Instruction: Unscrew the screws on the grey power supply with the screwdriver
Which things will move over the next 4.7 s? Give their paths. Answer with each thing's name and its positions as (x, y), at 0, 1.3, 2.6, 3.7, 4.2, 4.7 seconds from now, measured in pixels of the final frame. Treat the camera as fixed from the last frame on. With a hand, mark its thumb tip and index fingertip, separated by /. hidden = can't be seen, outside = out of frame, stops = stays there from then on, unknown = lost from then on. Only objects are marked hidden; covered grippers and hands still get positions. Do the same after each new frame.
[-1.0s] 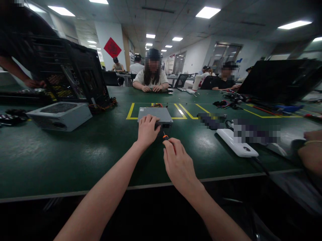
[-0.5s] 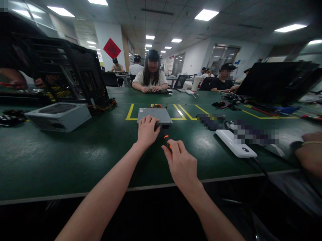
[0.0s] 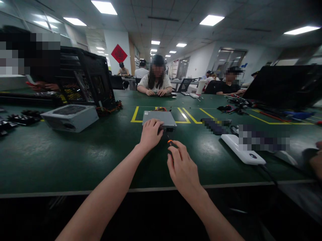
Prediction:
orange and black screwdriver: (170, 143) (173, 142) (175, 141) (178, 148) (200, 150) (184, 149)
right hand: (170, 154)/(169, 148) (174, 152)/(174, 147) (179, 151)/(178, 146) (183, 155)/(184, 152) (198, 152)/(201, 147) (182, 148)/(181, 145)

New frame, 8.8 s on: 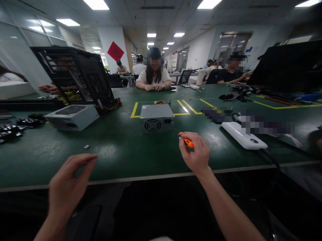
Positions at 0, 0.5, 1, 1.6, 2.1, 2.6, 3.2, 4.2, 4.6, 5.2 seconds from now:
orange and black screwdriver: (185, 139) (186, 140) (186, 140) (186, 140) (184, 140) (181, 140) (182, 140) (181, 140) (181, 140) (173, 149)
left hand: (94, 163)/(96, 156) (160, 135)/(161, 135) (132, 136)/(136, 131) (49, 143)/(50, 138) (59, 148)/(59, 147) (107, 223)/(108, 231) (102, 195)/(108, 198) (159, 135)/(160, 134) (160, 136)/(160, 134) (158, 130)/(159, 131)
right hand: (181, 140)/(181, 138) (181, 140)/(181, 137) (180, 140)/(181, 137) (180, 140)/(180, 137) (178, 140)/(179, 138) (177, 140)/(177, 137) (178, 140)/(178, 138) (177, 139)/(176, 137) (177, 140)/(176, 138) (176, 162)/(173, 155)

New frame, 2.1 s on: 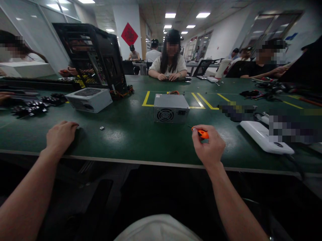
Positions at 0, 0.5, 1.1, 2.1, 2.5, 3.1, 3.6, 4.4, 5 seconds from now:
orange and black screwdriver: (201, 133) (197, 132) (199, 132) (198, 131) (198, 132) (189, 139) (186, 140) (188, 139) (193, 139)
left hand: (80, 125)/(80, 125) (121, 193)/(121, 200) (117, 171)/(122, 174) (172, 125)/(172, 124) (172, 126)/(173, 124) (172, 120)/(173, 121) (174, 120)/(177, 121) (169, 125)/(170, 123) (178, 124)/(179, 124)
right hand: (194, 132)/(195, 129) (192, 131)/(193, 129) (193, 132)/(194, 129) (193, 131)/(193, 129) (193, 131)/(193, 129) (190, 153)/(190, 145) (187, 154)/(185, 147) (188, 146)/(185, 139) (193, 147)/(191, 141)

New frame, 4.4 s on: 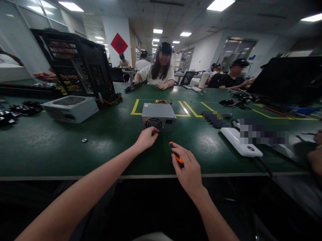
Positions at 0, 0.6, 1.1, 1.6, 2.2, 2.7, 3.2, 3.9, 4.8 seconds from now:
orange and black screwdriver: (174, 149) (178, 150) (185, 142) (185, 139) (183, 139) (185, 134) (183, 131) (183, 133) (176, 132)
left hand: (157, 135)/(158, 133) (165, 134)/(167, 134) (163, 130)/(165, 125) (166, 132)/(170, 124) (165, 131)/(170, 123) (164, 132)/(170, 124) (164, 133)/(170, 123) (170, 127)/(172, 115) (164, 126)/(166, 116)
right hand: (175, 156)/(171, 150) (179, 158)/(177, 152) (185, 150)/(184, 144) (185, 147)/(184, 140) (183, 147)/(180, 140) (185, 141)/(184, 135) (185, 138)/(184, 132) (184, 141)/(182, 134) (178, 140)/(176, 137)

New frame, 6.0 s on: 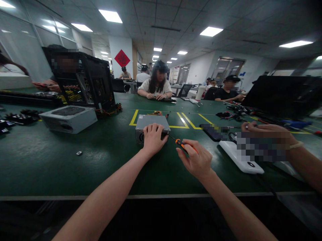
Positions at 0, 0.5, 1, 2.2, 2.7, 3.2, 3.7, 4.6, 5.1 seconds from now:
orange and black screwdriver: (180, 144) (175, 147) (176, 146) (176, 147) (176, 146) (177, 147) (178, 147) (187, 147) (181, 149)
left hand: (167, 136)/(164, 129) (166, 136)/(164, 130) (167, 135)/(164, 130) (166, 136)/(164, 130) (166, 136)/(163, 130) (166, 135)/(164, 130) (166, 135)/(164, 130) (152, 131)/(153, 124) (157, 140)/(159, 139)
right hand: (179, 151)/(183, 147) (176, 155)/(174, 153) (176, 154)/(176, 151) (175, 155)/(177, 151) (177, 154)/(177, 152) (177, 154)/(178, 151) (178, 153)/(179, 150) (183, 132)/(186, 131) (173, 135)/(175, 133)

